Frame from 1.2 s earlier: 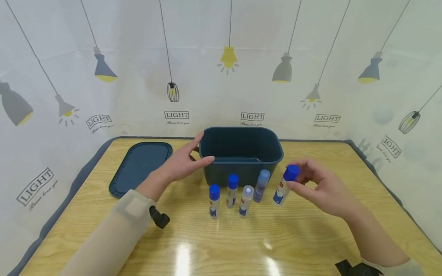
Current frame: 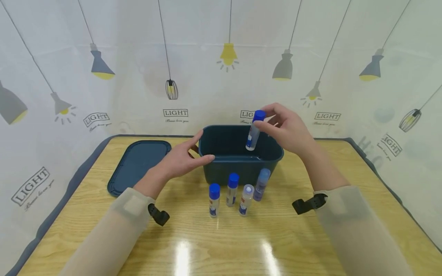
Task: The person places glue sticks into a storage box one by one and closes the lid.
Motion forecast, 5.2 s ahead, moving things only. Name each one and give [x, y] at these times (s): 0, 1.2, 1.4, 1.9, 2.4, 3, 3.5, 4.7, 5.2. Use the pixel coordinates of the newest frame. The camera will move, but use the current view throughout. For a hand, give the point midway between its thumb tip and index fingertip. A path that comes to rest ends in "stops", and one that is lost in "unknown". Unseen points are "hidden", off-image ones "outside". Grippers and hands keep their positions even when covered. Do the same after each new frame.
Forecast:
blue-capped glue stick: [255, 130] [228, 146] [227, 147] [222, 146] stops
right hand: [256, 121] [229, 137] [228, 139] [225, 138] [225, 138] [233, 126] [251, 137] [262, 175] [262, 176]

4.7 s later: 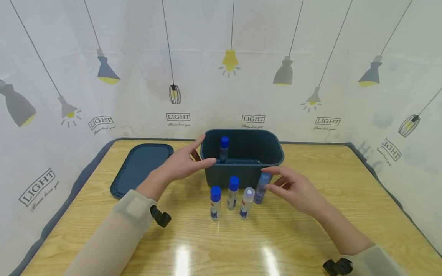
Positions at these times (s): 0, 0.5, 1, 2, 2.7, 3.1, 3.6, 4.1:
light blue glue stick: [262, 188] [262, 188] [269, 181] [258, 140] [243, 143] [242, 146] [242, 149] [240, 151]
right hand: [263, 178] [262, 179] [269, 171] [259, 130] [244, 132] [244, 138] [243, 141] [242, 143]

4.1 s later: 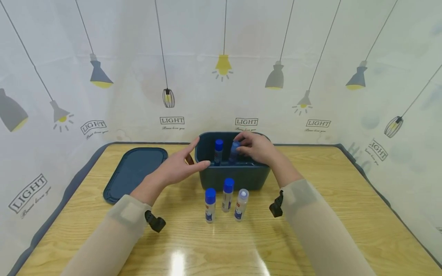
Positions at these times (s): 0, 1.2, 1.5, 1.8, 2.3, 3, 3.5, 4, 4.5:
right hand: [236, 145] [234, 143] [236, 140] [238, 136] [248, 125] [244, 171] [241, 192] [242, 194] [248, 190]

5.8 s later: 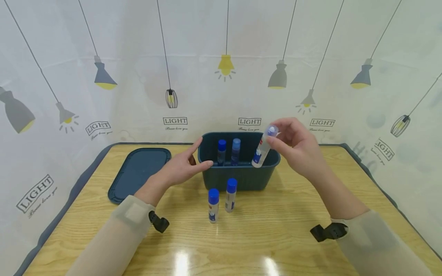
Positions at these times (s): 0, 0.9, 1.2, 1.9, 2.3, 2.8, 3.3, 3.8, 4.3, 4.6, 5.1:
clear-capped glue stick: [264, 146] [255, 146] [253, 145] [251, 152] stops
right hand: [267, 135] [255, 136] [254, 135] [252, 143] [252, 144] [252, 143] [252, 139] [260, 129] [256, 143] [248, 163] [234, 183]

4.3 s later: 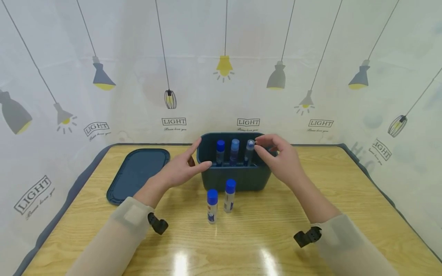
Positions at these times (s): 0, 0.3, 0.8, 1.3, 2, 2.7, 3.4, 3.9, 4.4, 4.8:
blue-capped glue stick: [230, 195] [230, 195] [230, 195] [229, 196] [244, 181] [249, 151] [237, 150] [226, 153] [225, 158] [223, 159]
right hand: [255, 143] [247, 163] [233, 183] [230, 186] [245, 171] [253, 141] [239, 141] [227, 146] [225, 154] [223, 155]

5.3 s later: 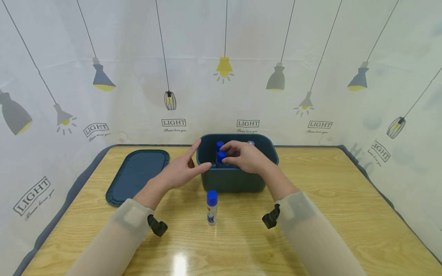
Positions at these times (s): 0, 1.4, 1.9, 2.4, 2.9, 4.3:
blue-capped glue stick: [212, 208] [212, 208] [212, 208] [212, 208] [212, 208] [253, 151]
right hand: [222, 155] [224, 145] [213, 176] [209, 194] [212, 198] [255, 141]

